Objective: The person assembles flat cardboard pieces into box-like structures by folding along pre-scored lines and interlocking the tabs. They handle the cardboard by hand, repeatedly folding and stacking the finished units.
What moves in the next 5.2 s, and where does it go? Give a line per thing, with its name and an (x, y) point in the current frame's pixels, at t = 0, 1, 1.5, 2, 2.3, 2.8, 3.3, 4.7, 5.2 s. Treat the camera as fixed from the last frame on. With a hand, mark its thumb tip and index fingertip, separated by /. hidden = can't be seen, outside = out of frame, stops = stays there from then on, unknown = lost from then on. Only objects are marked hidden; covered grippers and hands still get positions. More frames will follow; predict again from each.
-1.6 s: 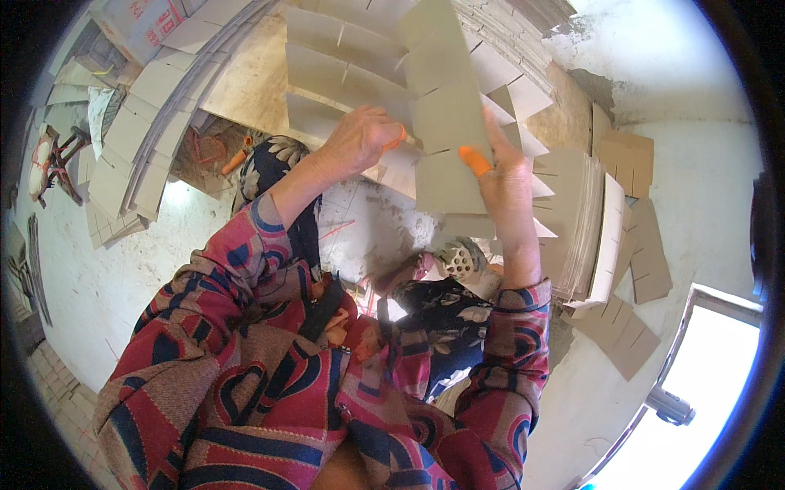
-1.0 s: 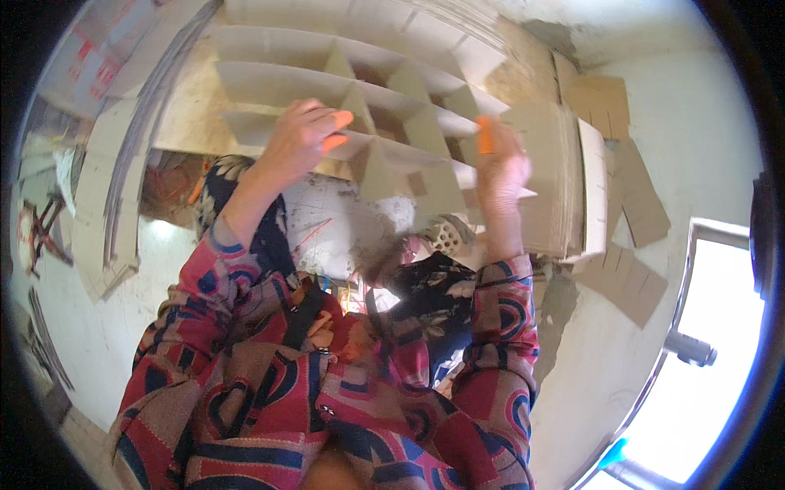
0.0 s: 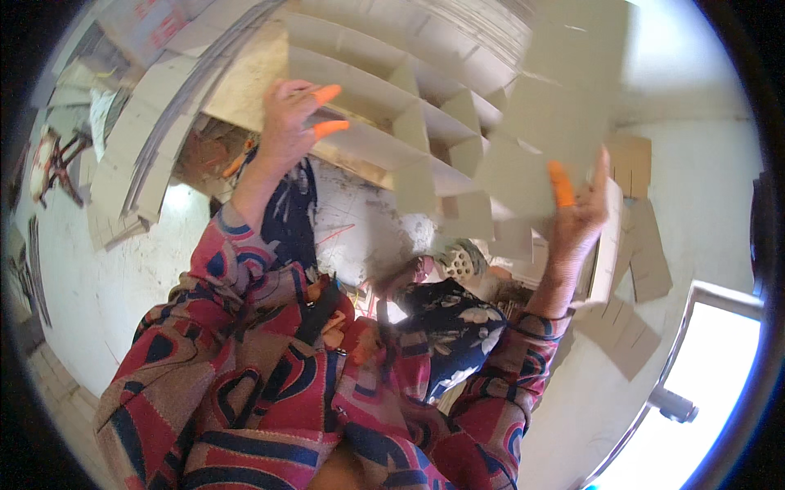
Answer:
cardboard divider grid: (399, 110) (420, 92) (384, 94) (415, 102) (381, 96) (251, 21) (218, 44) (308, 29) (308, 29)
short slotted cardboard strip: (411, 129) (411, 129) (411, 129) (432, 121) hidden hidden hidden hidden hidden
short slotted cardboard strip: (558, 104) (358, 72) (346, 87) (366, 98) hidden hidden hidden hidden hidden
short slotted cardboard strip: hidden (564, 217) (564, 217) (564, 217) (564, 217) (564, 217) (550, 215) (603, 125) (578, 120)
long slotted cardboard strip: hidden hidden hidden hidden hidden hidden (433, 48) (427, 52) (434, 87)
left hand: (340, 123)/(338, 92) (346, 120)/(345, 108) (347, 116)/(349, 108) (362, 117)/(385, 78) (385, 99)/(413, 76) (209, 66)/(213, 55) (203, 80)/(200, 59) (486, 73)/(490, 72) (511, 134)/(514, 132)
right hand: (563, 169)/(600, 151) (400, 113)/(413, 61) (369, 127)/(375, 78) (473, 106)/(516, 92) (431, 158)/(453, 132) (500, 172)/(501, 139) (551, 252)/(572, 255) (567, 171)/(595, 171) (550, 167)/(580, 157)

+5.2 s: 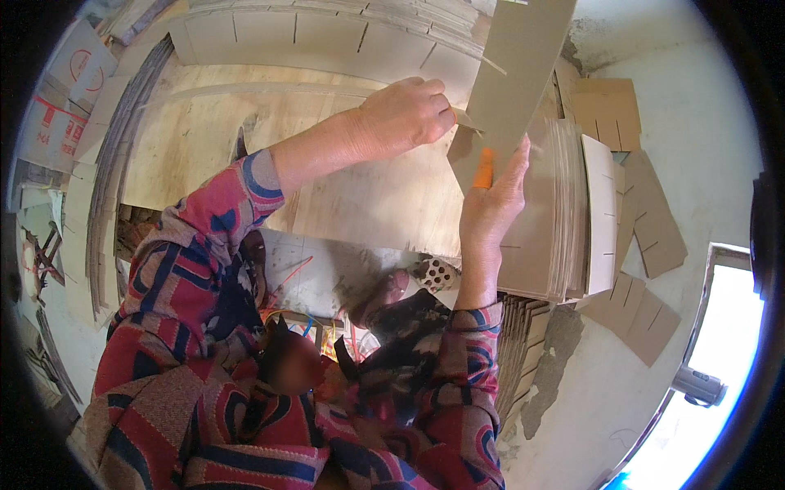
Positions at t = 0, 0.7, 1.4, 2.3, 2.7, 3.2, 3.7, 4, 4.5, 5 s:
short slotted cardboard strip: (513, 80) (478, 76) (493, 61) (479, 75) (487, 73) (499, 92) (473, 87) (474, 87) (474, 88) (468, 101)
long slotted cardboard strip: (319, 98) (322, 124) (365, 169) (367, 178) (362, 180) (353, 176) (367, 187) stops
long slotted cardboard strip: (325, 43) (325, 43) (313, 39) (310, 75) (307, 75) (369, 118) (373, 126) (374, 123) (373, 126) (376, 131)
long slotted cardboard strip: hidden hidden hidden (309, 31) (309, 31) (309, 31) (309, 33) (307, 34) (309, 33) (326, 43)
left hand: (428, 125)/(430, 121) (429, 165)/(432, 152) (385, 38)/(393, 28) (414, 78)/(423, 74) (406, 76)/(414, 72) (416, 92)/(407, 52) (390, 41)/(394, 23) (389, 37)/(389, 31) (396, 36)/(399, 33) (413, 40)/(420, 34)
right hand: (490, 155)/(527, 130) (464, 174)/(494, 132) (461, 166)/(510, 131) (462, 177)/(501, 132) (456, 175)/(507, 133) (468, 189)/(506, 140) (460, 196)/(489, 145) (457, 195)/(491, 143) (459, 195)/(492, 143) (459, 199)/(480, 150)

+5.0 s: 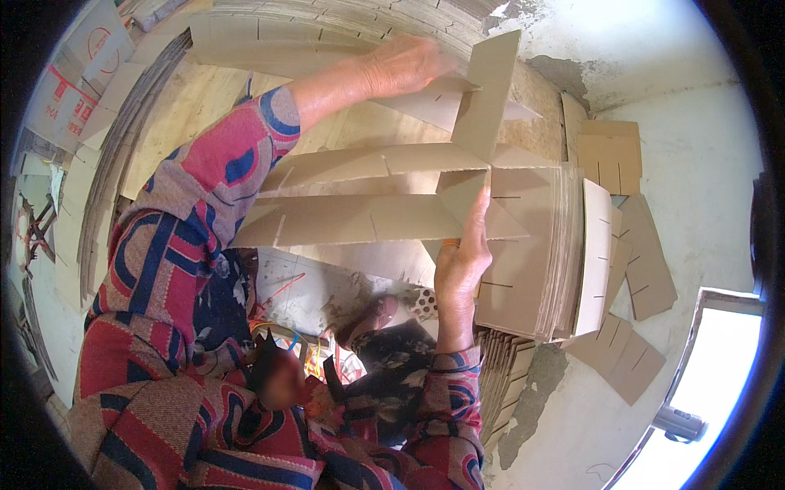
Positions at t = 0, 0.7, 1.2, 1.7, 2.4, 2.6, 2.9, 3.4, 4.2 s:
short slotted cardboard strip: (478, 141) (482, 168) (441, 196) (453, 225) stops
long slotted cardboard strip: (372, 218) (363, 255) (344, 264) (366, 279) (336, 248) (308, 238) (302, 241) (299, 243) (294, 236)
long slotted cardboard strip: (384, 162) (381, 187) (361, 203) (325, 169) stops
long slotted cardboard strip: (343, 64) (348, 85) (335, 120) (326, 112) (326, 112) (326, 112) (326, 112) (326, 112) (309, 101)
short slotted cardboard strip: (518, 260) (518, 260) (518, 260) (529, 253) (625, 231) (488, 229) (435, 217) (425, 206) (407, 202)
left hand: (430, 71)/(438, 67) (444, 99)/(447, 95) (402, 128)/(403, 118) (316, 264)/(319, 221) (318, 231)/(313, 213) (319, 232)/(308, 218) (326, 235)/(317, 228) (322, 235)/(315, 231) (330, 99)/(333, 91)
right hand: (459, 237)/(485, 191) (466, 281)/(491, 230) (446, 283)/(454, 236) (516, 269)/(541, 262) (580, 289)/(602, 280) (511, 294)/(555, 252) (473, 279)/(509, 226) (463, 272)/(496, 218) (444, 268)/(464, 217)

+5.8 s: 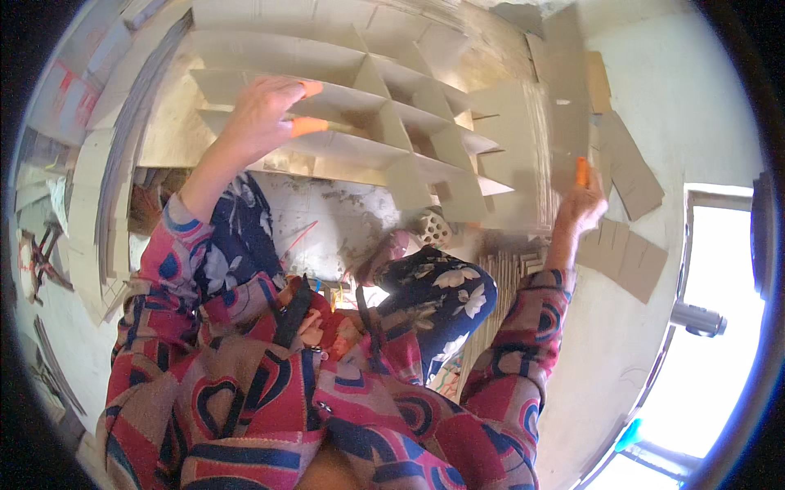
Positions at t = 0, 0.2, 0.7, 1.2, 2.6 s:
long slotted cardboard strip: (331, 147) (318, 149) (314, 141) (313, 139) (299, 139)
long slotted cardboard strip: (337, 104) (337, 104) (337, 104) (337, 104) (300, 93)
short slotted cardboard strip: (567, 104) (468, 73) (349, 75) (339, 72) (328, 75)
left hand: (316, 120)/(318, 88) (303, 133)/(303, 117) (309, 132)/(305, 127) (313, 129)/(306, 126) (278, 84)/(279, 83)
right hand: (581, 163)/(583, 162) (505, 129)/(525, 100) (403, 106)/(411, 64) (398, 103)/(405, 61) (389, 115)/(396, 75)

